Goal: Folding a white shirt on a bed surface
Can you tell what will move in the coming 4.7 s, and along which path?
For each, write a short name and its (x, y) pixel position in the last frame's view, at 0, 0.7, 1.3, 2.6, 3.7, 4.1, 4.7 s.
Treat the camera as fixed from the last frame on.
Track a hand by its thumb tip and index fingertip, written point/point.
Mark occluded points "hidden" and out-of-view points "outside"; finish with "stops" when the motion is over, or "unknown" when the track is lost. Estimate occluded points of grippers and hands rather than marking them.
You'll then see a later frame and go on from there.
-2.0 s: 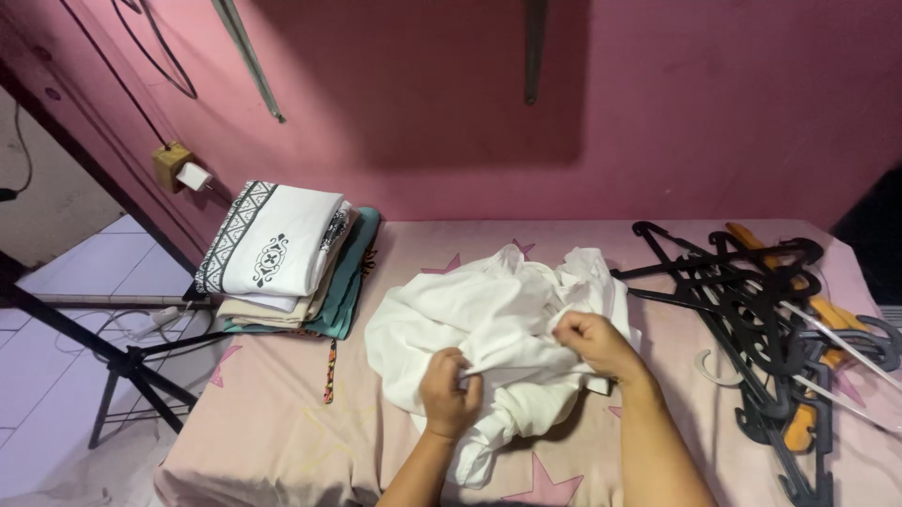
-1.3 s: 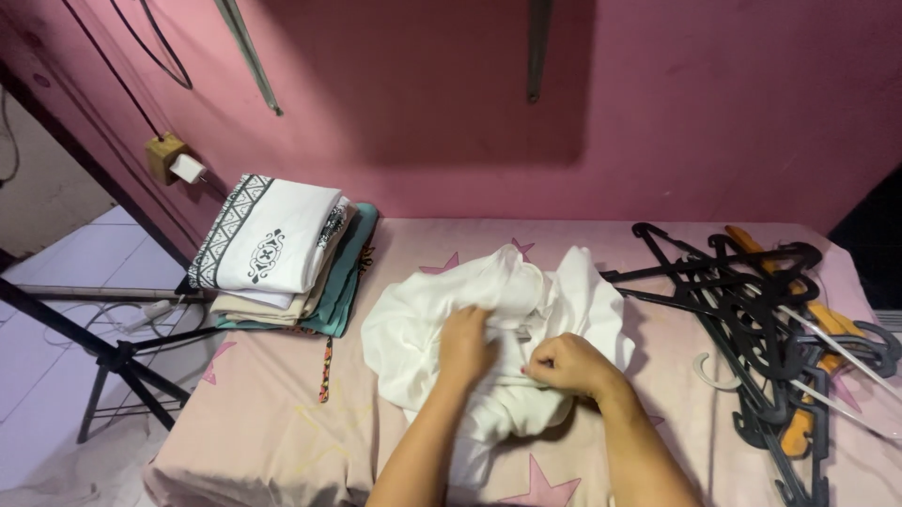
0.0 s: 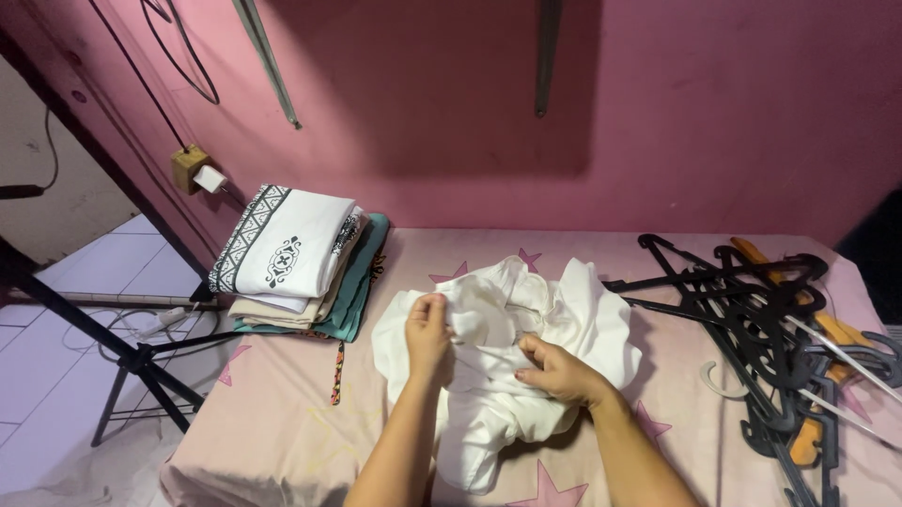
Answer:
white long-sleeved shirt: (503, 359) (506, 348) (579, 314) (573, 268) (611, 296) (625, 315) (553, 302)
left hand: (439, 296)/(443, 301) (529, 336)/(532, 332) (396, 331)/(395, 323) (381, 221)/(379, 220) (466, 269)/(470, 250) (528, 343)/(519, 323) (337, 248)/(342, 239)
right hand: (515, 374)/(514, 362) (537, 341)/(534, 303) (831, 262)/(846, 263) (783, 216)/(778, 197) (693, 266)/(705, 236) (703, 287)/(710, 255) (734, 253)/(729, 253)

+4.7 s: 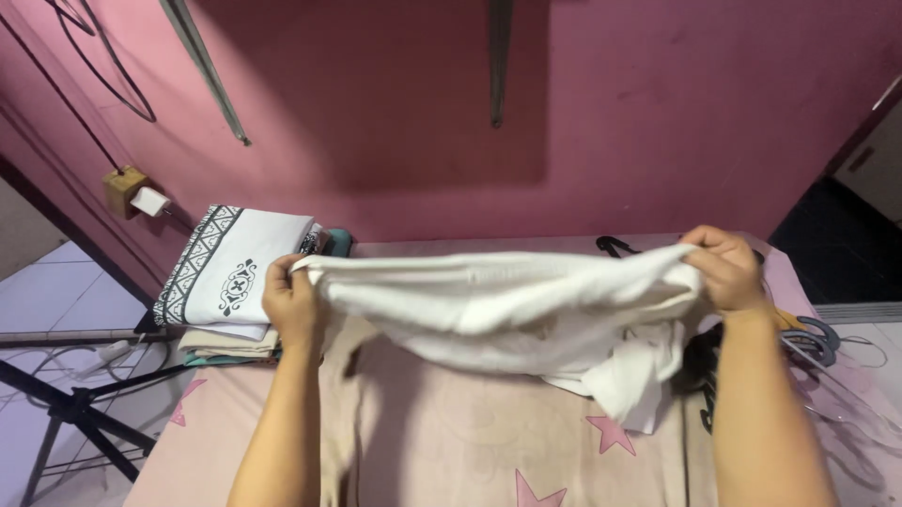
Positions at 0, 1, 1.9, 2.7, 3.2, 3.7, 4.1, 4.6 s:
white long-sleeved shirt: (521, 313) (523, 341) (532, 315) (539, 332) (506, 249) (439, 285) (461, 351) (463, 359)
left hand: (296, 272)/(302, 261) (451, 331)/(446, 317) (403, 254)/(402, 251) (421, 353)/(413, 341) (333, 244)/(276, 215) (285, 213)/(234, 208) (333, 335)/(315, 338) (331, 370)/(318, 379)
right hand: (685, 255)/(680, 254) (624, 291)/(623, 281) (687, 246)/(704, 254) (654, 247)/(653, 230) (644, 200)/(665, 157) (694, 192)/(733, 131) (571, 309)/(596, 330) (565, 314)/(568, 321)

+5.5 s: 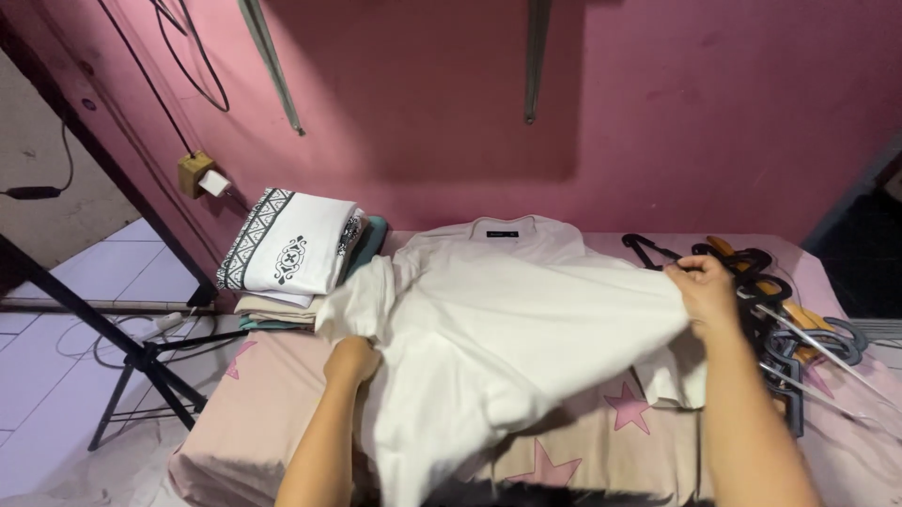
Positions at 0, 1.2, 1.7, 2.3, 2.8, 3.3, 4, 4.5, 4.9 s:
white long-sleeved shirt: (500, 331) (495, 328) (500, 336) (501, 335) (503, 335) (502, 334) (494, 318) (529, 323) (523, 358)
left hand: (374, 342)/(366, 349) (356, 309)/(345, 315) (360, 313)/(355, 326) (373, 332)/(361, 334) (355, 329)/(354, 336) (355, 325)/(351, 332) (312, 220)/(292, 222) (348, 278)/(336, 298) (346, 314)/(340, 324)
right hand: (665, 268)/(676, 265) (655, 293)/(662, 291) (637, 307)/(644, 312) (663, 295)/(663, 303) (654, 291)/(666, 291) (649, 302)/(660, 297) (710, 202)/(717, 174) (761, 178)/(765, 169) (706, 260)/(695, 249)

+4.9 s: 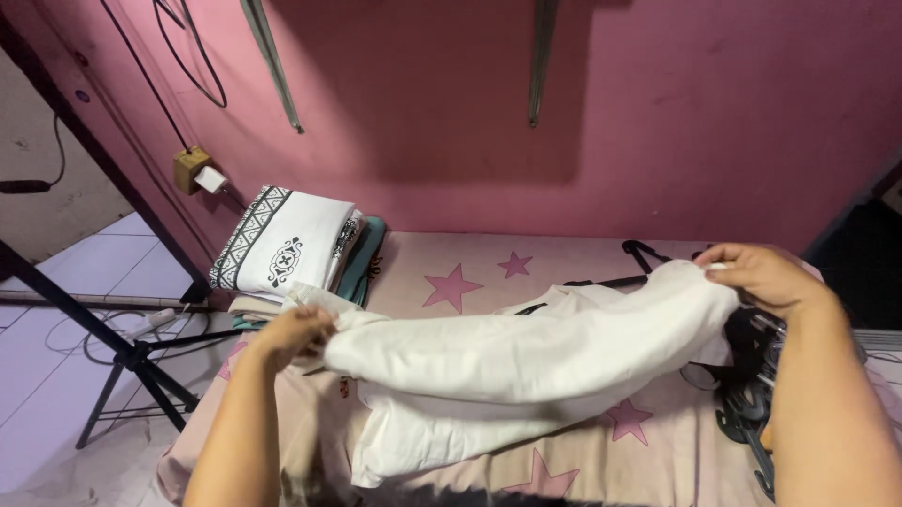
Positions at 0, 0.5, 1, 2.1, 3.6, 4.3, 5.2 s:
white long-sleeved shirt: (521, 366) (516, 366) (519, 362) (503, 300) (524, 160) (518, 341) (519, 351)
left hand: (343, 318)/(337, 328) (382, 338)/(349, 371) (408, 354)/(372, 375) (298, 221)/(292, 234) (263, 105)/(249, 64) (321, 418)/(334, 410) (458, 304)/(446, 289)
right hand: (708, 271)/(697, 259) (708, 231)/(708, 218) (713, 247)/(713, 229) (759, 204)/(774, 180) (811, 115)/(822, 88) (710, 378)/(703, 385) (503, 305)/(503, 292)

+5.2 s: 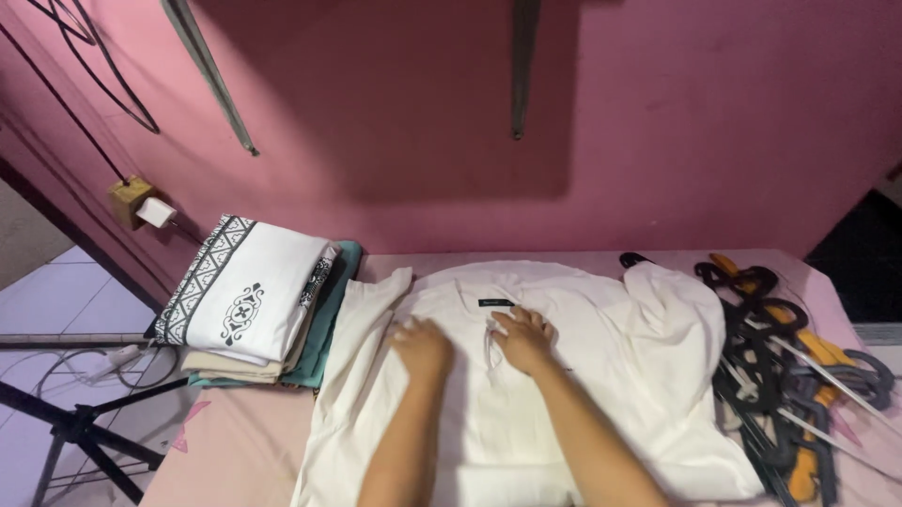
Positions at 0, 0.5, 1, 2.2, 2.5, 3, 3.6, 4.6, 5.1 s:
white long-sleeved shirt: (514, 387) (510, 367) (512, 374) stops
left hand: (444, 338)/(430, 321) (462, 329)/(463, 326) (467, 328)/(473, 314) (489, 329)/(481, 315) (488, 338)/(464, 330) (499, 335)/(496, 314) (504, 366)/(496, 327) (487, 344)/(483, 339) (485, 338)/(484, 337)
right hand: (494, 337)/(493, 321) (488, 328)/(479, 316) (486, 328)/(486, 315) (525, 350)/(528, 344) (525, 348)/(522, 340) (516, 338)/(518, 331) (507, 337)/(506, 333) (496, 336)/(493, 333) (496, 334)/(494, 333)

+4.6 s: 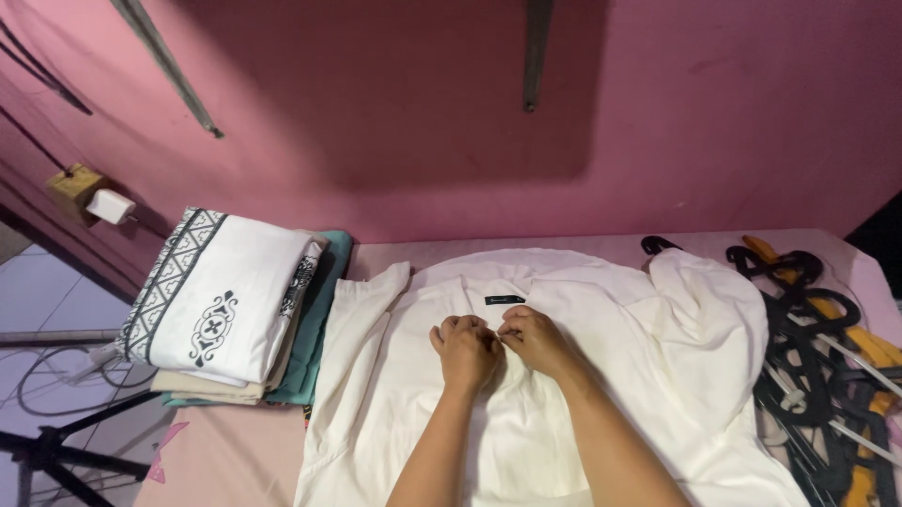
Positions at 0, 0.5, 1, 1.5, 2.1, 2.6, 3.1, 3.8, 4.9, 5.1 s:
left hand: (496, 345)/(492, 338) (494, 340)/(493, 338) (493, 335)/(494, 335) (492, 339)/(491, 327) (489, 340)/(485, 325) (491, 339)/(485, 326) (493, 334)/(493, 329) (494, 329)/(490, 324) (342, 307)/(341, 308) (342, 301)/(344, 297)
right hand: (507, 337)/(503, 333) (507, 337)/(506, 335) (501, 341)/(505, 340) (501, 342)/(505, 341) (502, 341)/(506, 337) (506, 333)/(506, 331) (507, 326)/(505, 322) (509, 314)/(503, 313) (625, 306)/(621, 306) (643, 284)/(640, 277)

